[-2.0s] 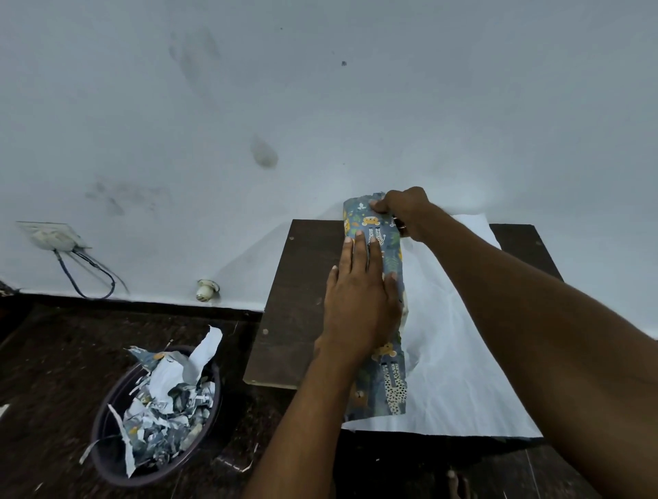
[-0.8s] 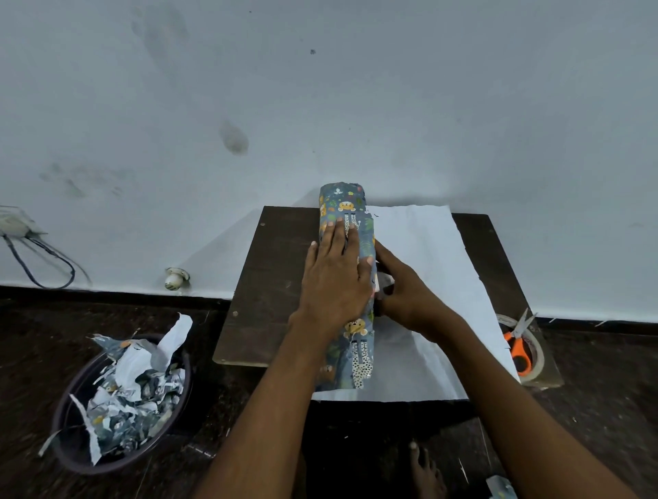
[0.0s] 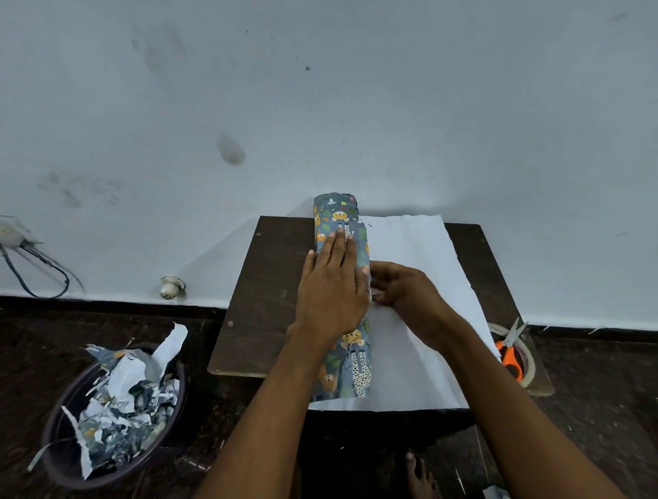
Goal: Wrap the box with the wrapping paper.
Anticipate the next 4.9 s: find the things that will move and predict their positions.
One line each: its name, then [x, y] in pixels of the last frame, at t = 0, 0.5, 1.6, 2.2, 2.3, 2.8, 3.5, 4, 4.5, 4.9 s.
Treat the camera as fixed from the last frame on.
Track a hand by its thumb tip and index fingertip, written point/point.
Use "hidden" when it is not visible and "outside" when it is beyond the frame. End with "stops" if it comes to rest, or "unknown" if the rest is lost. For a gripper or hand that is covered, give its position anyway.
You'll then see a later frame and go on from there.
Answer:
orange-handled scissors: [508, 349] [508, 349] [505, 341] [509, 333] [514, 323] [432, 228] [398, 296] [397, 291] [397, 299] [390, 304]
right hand: [381, 299]/[359, 271] [371, 278]/[360, 276] [512, 349]/[506, 337] [511, 341]/[521, 339] [518, 325]/[526, 321] [449, 238]/[444, 230] [403, 297]/[410, 290] [389, 316]/[404, 302] [394, 318]/[413, 310] [388, 328]/[410, 317]

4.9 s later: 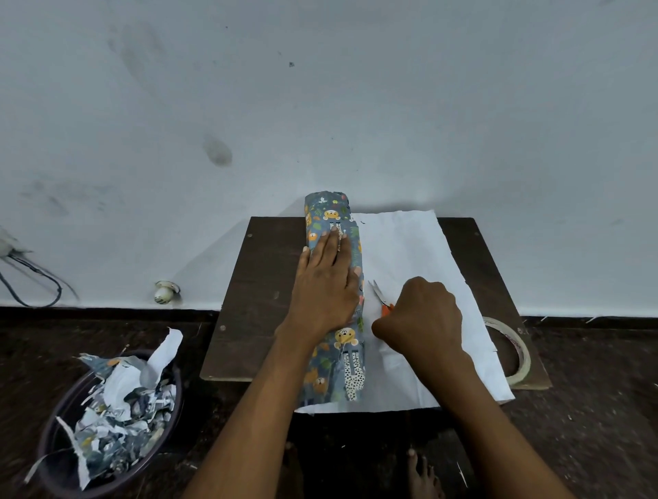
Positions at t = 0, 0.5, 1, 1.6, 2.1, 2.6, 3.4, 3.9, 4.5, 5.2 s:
orange-handled scissors: [383, 303] [384, 290] [379, 286] [369, 296] [368, 297] [366, 295] [366, 290] [366, 286] [366, 281] [365, 277]
right hand: [382, 327]/[403, 316] [387, 308]/[386, 305] [381, 300]/[372, 293] [372, 305]/[364, 302] [372, 301]/[365, 300] [374, 305]/[367, 303] [374, 303]/[366, 299] [372, 297]/[367, 294] [369, 289]/[365, 288] [365, 289]/[364, 286]

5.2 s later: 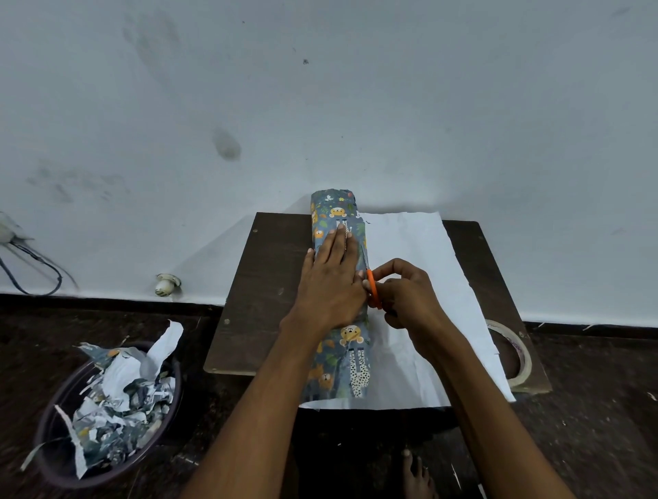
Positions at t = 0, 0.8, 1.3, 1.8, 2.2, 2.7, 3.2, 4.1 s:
orange-handled scissors: [370, 276] [370, 274] [369, 265] [368, 263] [367, 263] [365, 261] [365, 259] [364, 252]
right hand: [371, 287]/[369, 284] [372, 281]/[371, 280] [370, 274]/[368, 275] [367, 270]/[367, 269] [367, 267]/[367, 266] [362, 264]/[366, 263] [363, 265]/[366, 261] [357, 254]/[365, 265]

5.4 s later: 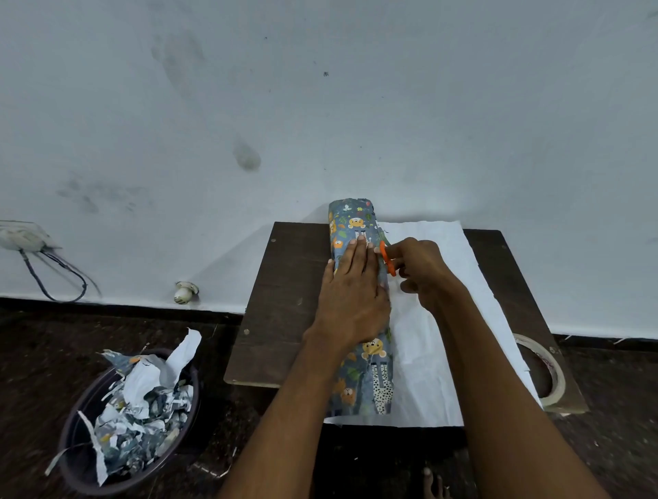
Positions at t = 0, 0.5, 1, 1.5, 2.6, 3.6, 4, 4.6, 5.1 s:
orange-handled scissors: [385, 252] [382, 247] [381, 243] [380, 240] [380, 231] [462, 270] [445, 298] [438, 304] [438, 304]
thin strip of wrapping paper: hidden hidden hidden hidden hidden [413, 248] [413, 248] [418, 242] [496, 257]
right hand: [384, 255]/[387, 258] [385, 252]/[389, 252] [382, 247]/[386, 249] [381, 249]/[388, 248] [386, 239]/[376, 240] [462, 278]/[463, 288] [448, 289]/[456, 287] [432, 257]/[428, 253] [487, 260]/[486, 270]

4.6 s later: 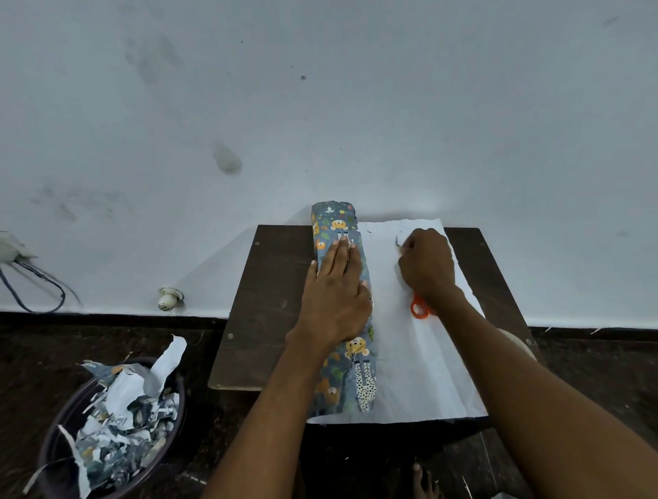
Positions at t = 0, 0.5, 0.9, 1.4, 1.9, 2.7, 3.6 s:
orange-handled scissors: [417, 302] [417, 302] [417, 302] [417, 302] [417, 302] [423, 288] [493, 294]
thin strip of wrapping paper: [399, 242] [474, 254] [472, 273] stops
right hand: [414, 256]/[410, 252] [466, 258]/[466, 267] [390, 230]/[383, 223] [370, 231]/[374, 234] [378, 234]/[377, 238] [422, 296]/[423, 291] [495, 289]/[495, 284]

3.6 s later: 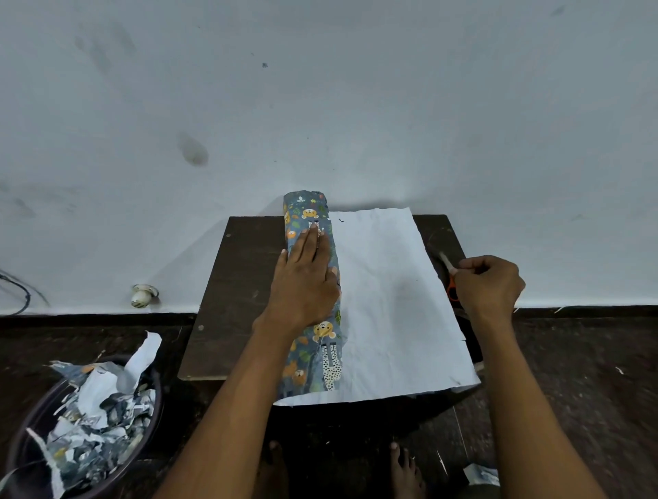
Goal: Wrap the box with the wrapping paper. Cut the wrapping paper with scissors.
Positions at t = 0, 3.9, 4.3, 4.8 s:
animal-print wrapping paper around a box: [338, 306] [311, 301] [305, 301] [301, 300]
left hand: [328, 265]/[321, 229] [269, 250]/[277, 259] [289, 239]/[305, 236] [290, 251]/[287, 251]
right hand: [459, 272]/[459, 267] [322, 241]/[331, 223] [318, 250]/[331, 226] [315, 251]/[332, 224]

